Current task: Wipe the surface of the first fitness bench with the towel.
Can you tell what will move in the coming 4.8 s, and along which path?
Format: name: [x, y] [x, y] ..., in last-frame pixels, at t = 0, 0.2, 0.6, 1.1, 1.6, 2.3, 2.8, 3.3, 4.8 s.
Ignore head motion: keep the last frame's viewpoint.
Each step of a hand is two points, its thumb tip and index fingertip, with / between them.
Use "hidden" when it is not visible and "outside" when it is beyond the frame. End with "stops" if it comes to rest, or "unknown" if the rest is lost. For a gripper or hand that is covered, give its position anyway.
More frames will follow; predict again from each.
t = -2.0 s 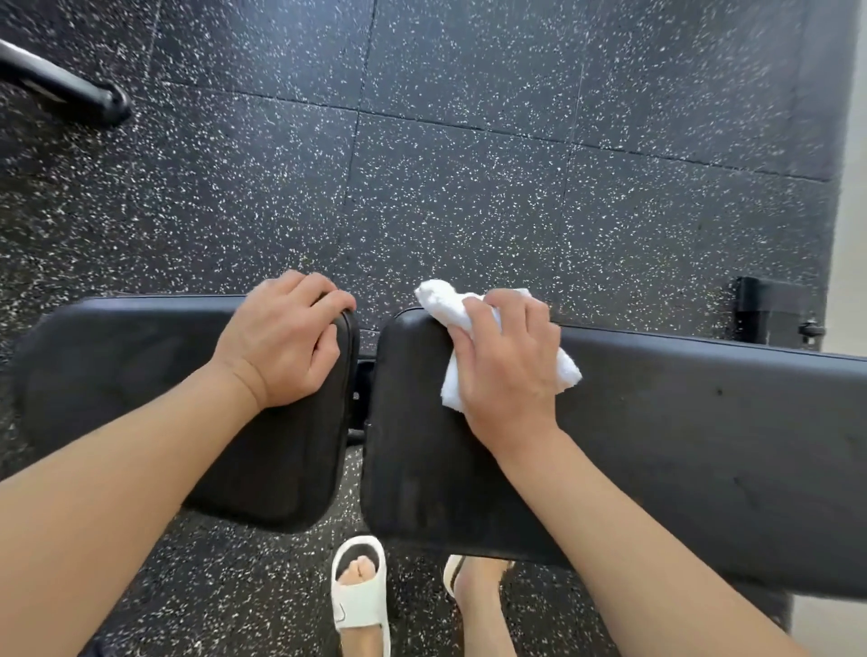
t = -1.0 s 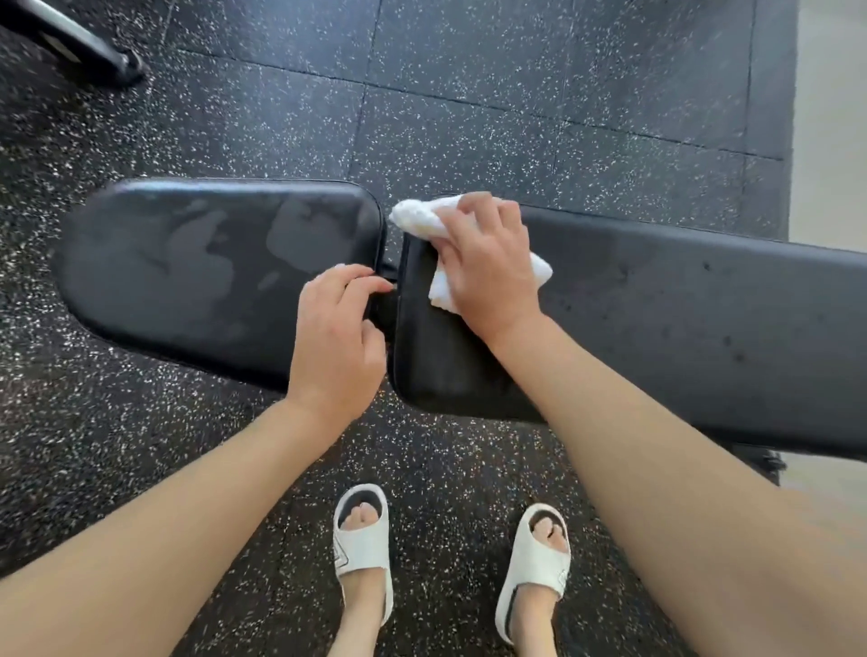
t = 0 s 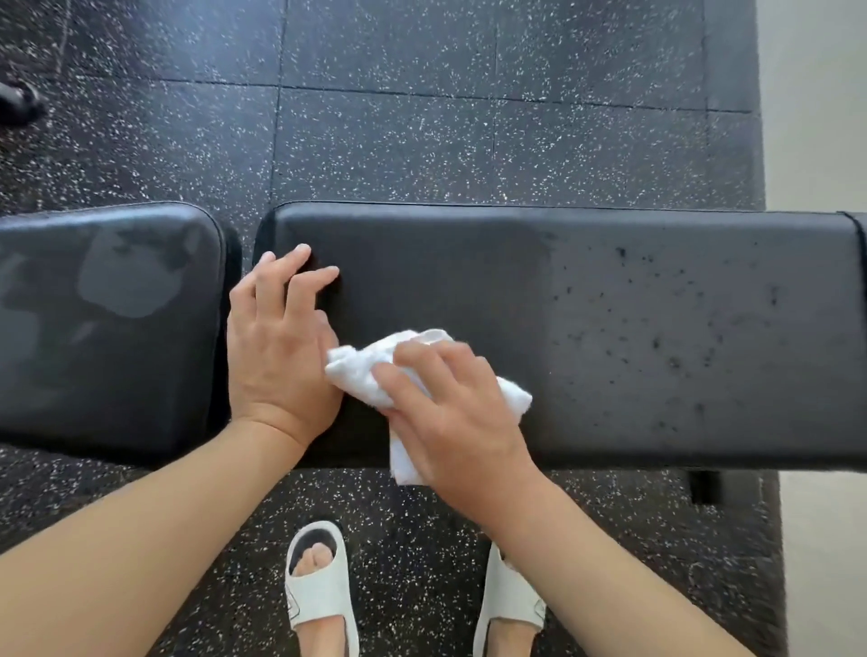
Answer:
white towel: [413, 386] [510, 296] [401, 242] [407, 211] [562, 216] [525, 286] [436, 284] [396, 310] [363, 295]
left hand: [310, 317]/[319, 274] [310, 315]/[319, 272] [314, 317]/[321, 275] [315, 318]/[322, 278] [317, 317]/[324, 275] [317, 317]/[324, 271] [314, 319]/[319, 274] [315, 313]/[316, 276] [254, 328]/[255, 272]
right hand: [400, 394]/[387, 373] [494, 289]/[491, 270] [382, 229]/[389, 216] [377, 172]/[397, 185] [539, 177]/[551, 191] [501, 274]/[513, 260] [420, 274]/[434, 267] [388, 295]/[408, 291] [347, 281]/[368, 264]

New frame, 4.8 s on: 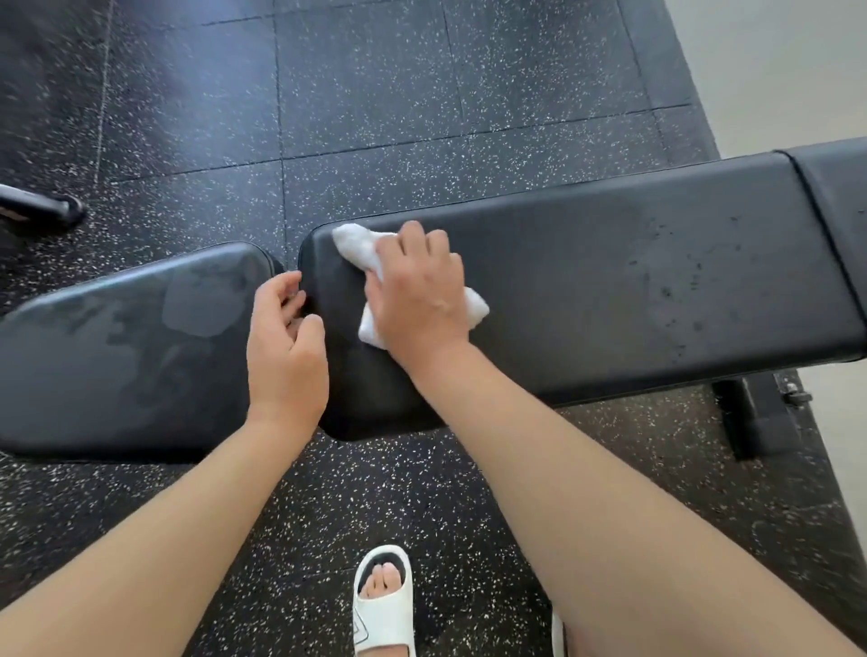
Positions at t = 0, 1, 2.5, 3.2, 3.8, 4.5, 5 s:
white towel: [393, 284] [374, 345] [609, 185] [637, 187] [713, 169] [717, 167] [569, 189]
left hand: [310, 322]/[305, 277] [309, 361]/[319, 334] [566, 268]/[559, 243] [560, 269]/[560, 239] [563, 268]/[553, 239] stops
right hand: [379, 274]/[392, 259] [353, 336]/[370, 332] [597, 159]/[604, 164] [623, 163]/[632, 165] [700, 138]/[703, 155] [701, 139]/[715, 159] [560, 158]/[561, 170]

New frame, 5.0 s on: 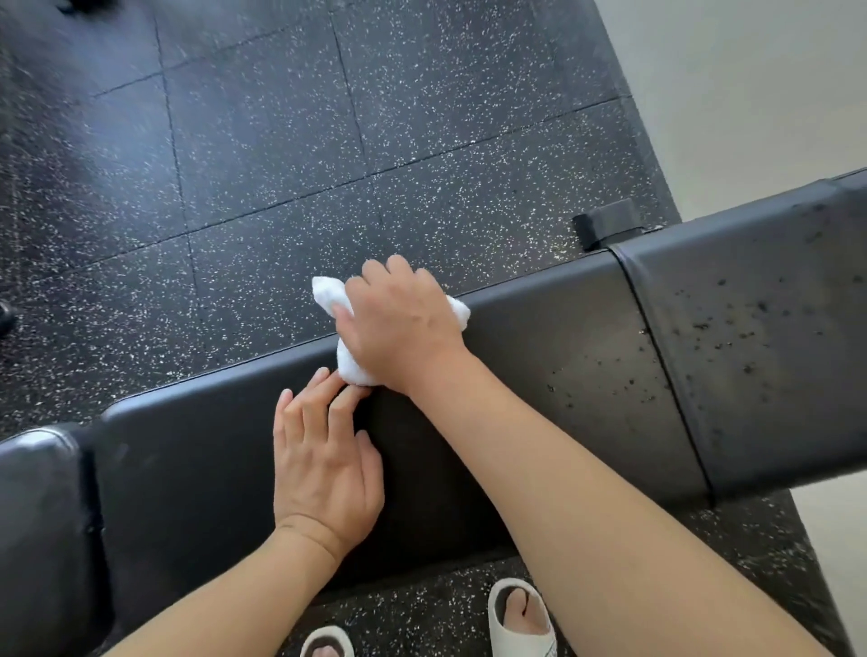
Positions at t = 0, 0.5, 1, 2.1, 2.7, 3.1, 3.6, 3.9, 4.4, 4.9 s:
white towel: [373, 325] [444, 324] [471, 422] [484, 367] [540, 346] [553, 485] [547, 280] [591, 472] [497, 317] [564, 291]
right hand: [348, 300]/[366, 300] [418, 297]/[440, 292] [449, 405]/[470, 391] [461, 351]/[481, 334] [515, 325]/[532, 312] [534, 477]/[535, 456] [526, 254]/[541, 252] [576, 468]/[573, 449] [478, 297]/[495, 293] [543, 273]/[559, 268]

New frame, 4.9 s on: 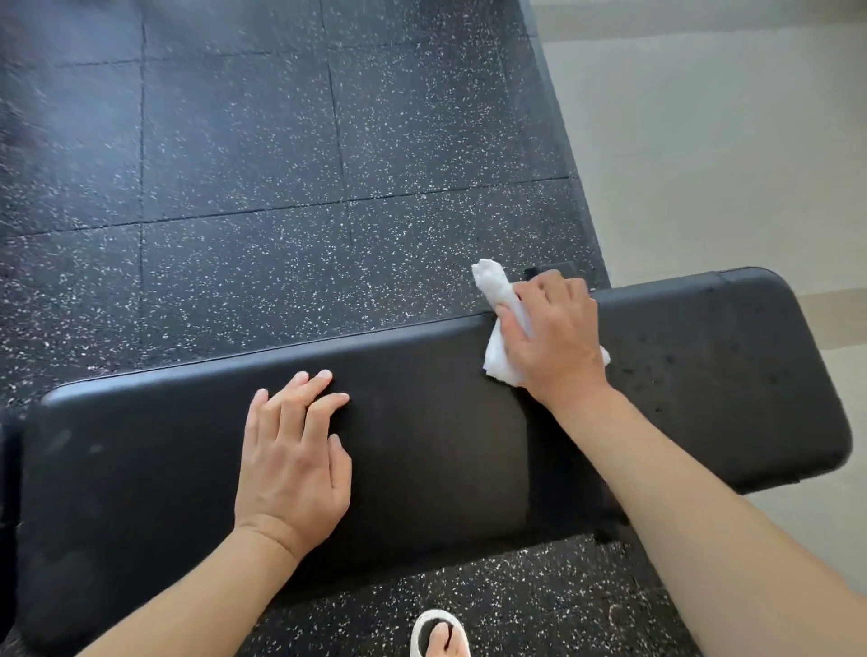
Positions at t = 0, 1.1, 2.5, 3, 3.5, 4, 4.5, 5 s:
white towel: [523, 325] [517, 312] [277, 347] [88, 379] [165, 370] [464, 314] [410, 348] [507, 431]
left hand: [331, 438]/[336, 401] [335, 404]/[334, 373] [163, 434]/[168, 410] [70, 481]/[68, 450] [135, 461]/[134, 428] [362, 408]/[361, 366] [298, 444]/[322, 397] [370, 459]/[394, 424]
right hand: [508, 308]/[520, 306] [491, 293]/[502, 303] [246, 331]/[273, 342] [44, 359]/[83, 371] [128, 348]/[156, 357] [444, 292]/[462, 309] [394, 336]/[405, 331] [497, 424]/[503, 403]

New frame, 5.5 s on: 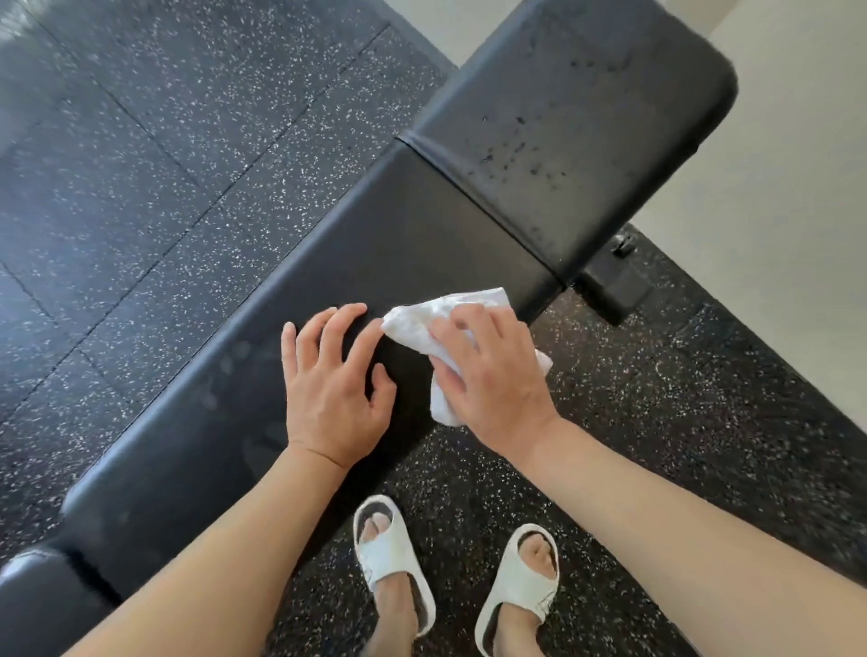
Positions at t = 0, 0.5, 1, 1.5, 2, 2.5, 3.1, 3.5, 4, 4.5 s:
white towel: [461, 345] [471, 308] [490, 351] [426, 435] [528, 312] [362, 500] [305, 563] [314, 534] [315, 424] [370, 270]
left hand: [372, 363]/[372, 321] [374, 366]/[382, 324] [372, 368]/[382, 325] [373, 373]/[380, 324] [375, 371]/[383, 324] [372, 382]/[390, 336] [259, 488]/[290, 442] [258, 489]/[291, 445] [255, 493]/[280, 453] [256, 495]/[293, 449]
right hand: [441, 354]/[438, 330] [457, 301]/[465, 287] [496, 345]/[510, 333] [432, 429]/[453, 404] [533, 312]/[549, 301] [373, 492]/[388, 471] [311, 559]/[332, 546] [318, 535]/[338, 523] [296, 426]/[295, 406] [349, 250]/[366, 234]

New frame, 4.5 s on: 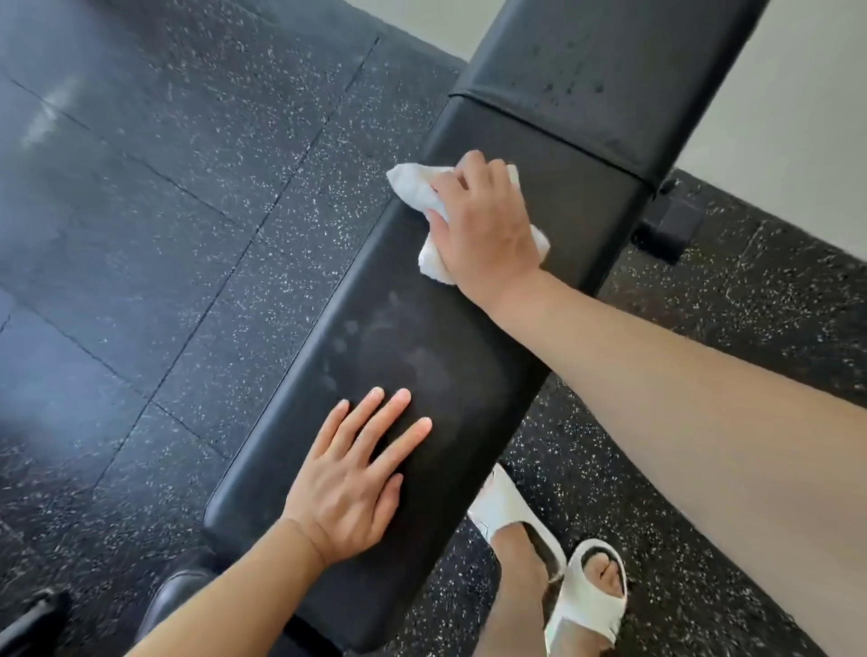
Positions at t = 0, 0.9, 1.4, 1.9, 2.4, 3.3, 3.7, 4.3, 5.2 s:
white towel: [458, 219] [379, 275] [491, 217] [633, 114] [478, 83] [571, 58] [486, 29] [587, 13] [552, 25]
left hand: [391, 470]/[419, 413] [398, 469]/[420, 411] [425, 383]/[429, 340] [493, 163]/[476, 132] [493, 173]/[468, 146] [494, 177]/[467, 152] [494, 177]/[470, 148] stops
right hand: [438, 202]/[447, 187] [354, 273]/[366, 262] [478, 213]/[480, 202] [616, 113]/[611, 104] [449, 72]/[459, 73] [554, 55]/[549, 56] [454, 33]/[465, 26] [566, 14]/[561, 6] [527, 25]/[528, 14]

